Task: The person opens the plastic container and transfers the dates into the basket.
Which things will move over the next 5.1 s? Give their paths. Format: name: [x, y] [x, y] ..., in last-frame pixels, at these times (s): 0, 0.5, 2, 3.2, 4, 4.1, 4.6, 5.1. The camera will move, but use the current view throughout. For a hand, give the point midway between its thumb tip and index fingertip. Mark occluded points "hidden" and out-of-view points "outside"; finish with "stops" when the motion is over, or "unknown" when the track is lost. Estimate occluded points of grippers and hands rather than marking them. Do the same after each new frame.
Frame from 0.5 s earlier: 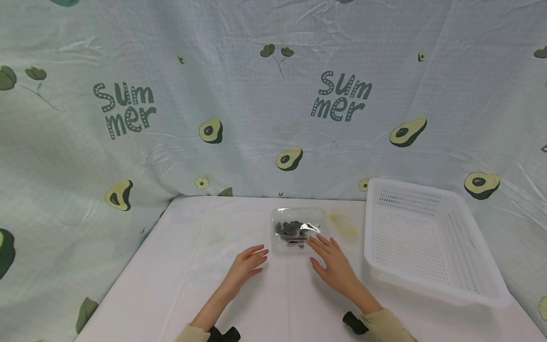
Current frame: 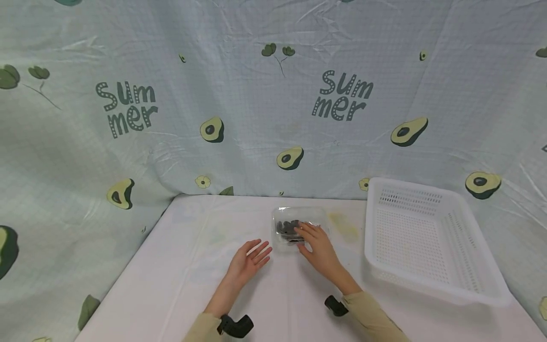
left hand: [253, 240] [265, 239] [267, 239] stops
right hand: [292, 236] [279, 233] [272, 240] [292, 235] [321, 241] stops

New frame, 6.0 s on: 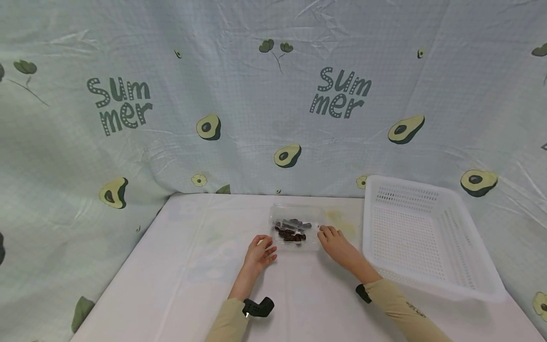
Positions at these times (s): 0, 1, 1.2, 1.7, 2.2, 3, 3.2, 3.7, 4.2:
left hand: [267, 238] [268, 238] [268, 239] [264, 236] [271, 220] [293, 228] stops
right hand: [321, 238] [322, 214] [321, 207] [322, 190] [311, 198] [302, 221] [301, 222] [300, 226] [301, 230]

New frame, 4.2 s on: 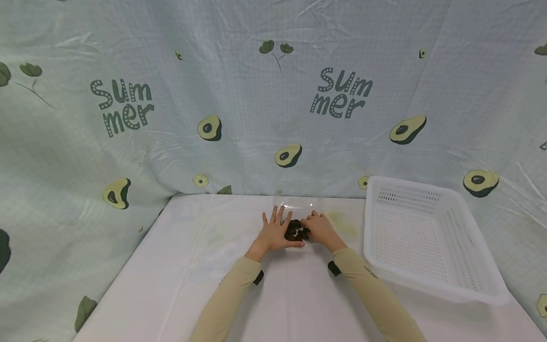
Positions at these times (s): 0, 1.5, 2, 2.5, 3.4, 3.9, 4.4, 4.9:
short dark brown date: [305, 227] [305, 222] [304, 218] [314, 206] [376, 197] [407, 195] [414, 203] [408, 215]
right hand: [302, 230] [302, 222] [303, 218] [312, 206] [374, 198] [407, 196] [412, 203] [406, 216]

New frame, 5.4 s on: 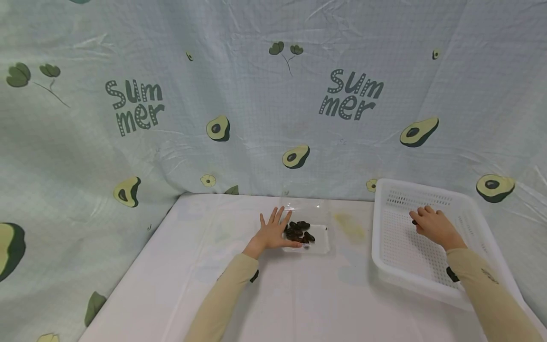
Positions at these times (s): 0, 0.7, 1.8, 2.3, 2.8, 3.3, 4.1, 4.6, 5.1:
short dark brown date: [415, 222] [408, 234] stops
right hand: [413, 222] [408, 217] [334, 206] [312, 206] [299, 211] [300, 222] stops

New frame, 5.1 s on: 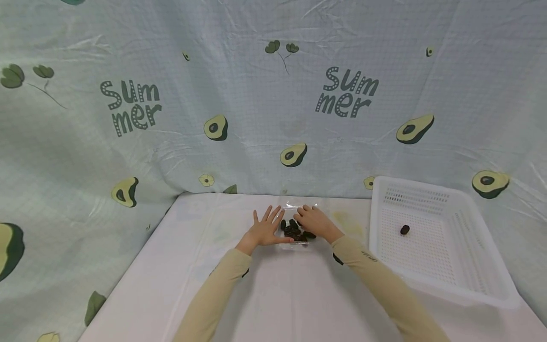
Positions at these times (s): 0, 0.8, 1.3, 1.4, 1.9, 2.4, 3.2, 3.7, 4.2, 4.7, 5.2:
long dark brown date: [299, 223] [303, 217] [324, 216] [329, 215] [361, 214] [390, 209] [417, 204] [422, 208] [424, 213] [417, 226] [417, 226]
right hand: [296, 223] [300, 217] [321, 218] [327, 217] [357, 216] [382, 208] [413, 206] [420, 210] [421, 215] stops

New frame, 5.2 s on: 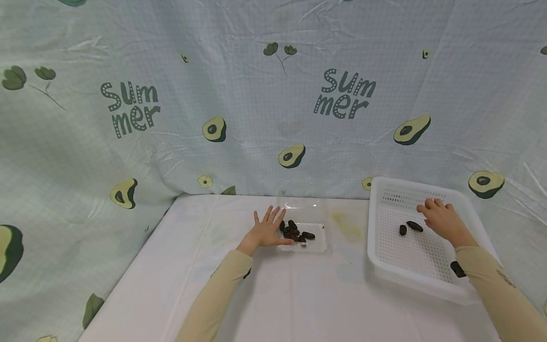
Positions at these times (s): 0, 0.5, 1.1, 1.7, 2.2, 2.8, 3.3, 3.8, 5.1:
right hand: [420, 217] [405, 213] [373, 206] [330, 198] [306, 198] [300, 215] [300, 228] [301, 234] [302, 228]

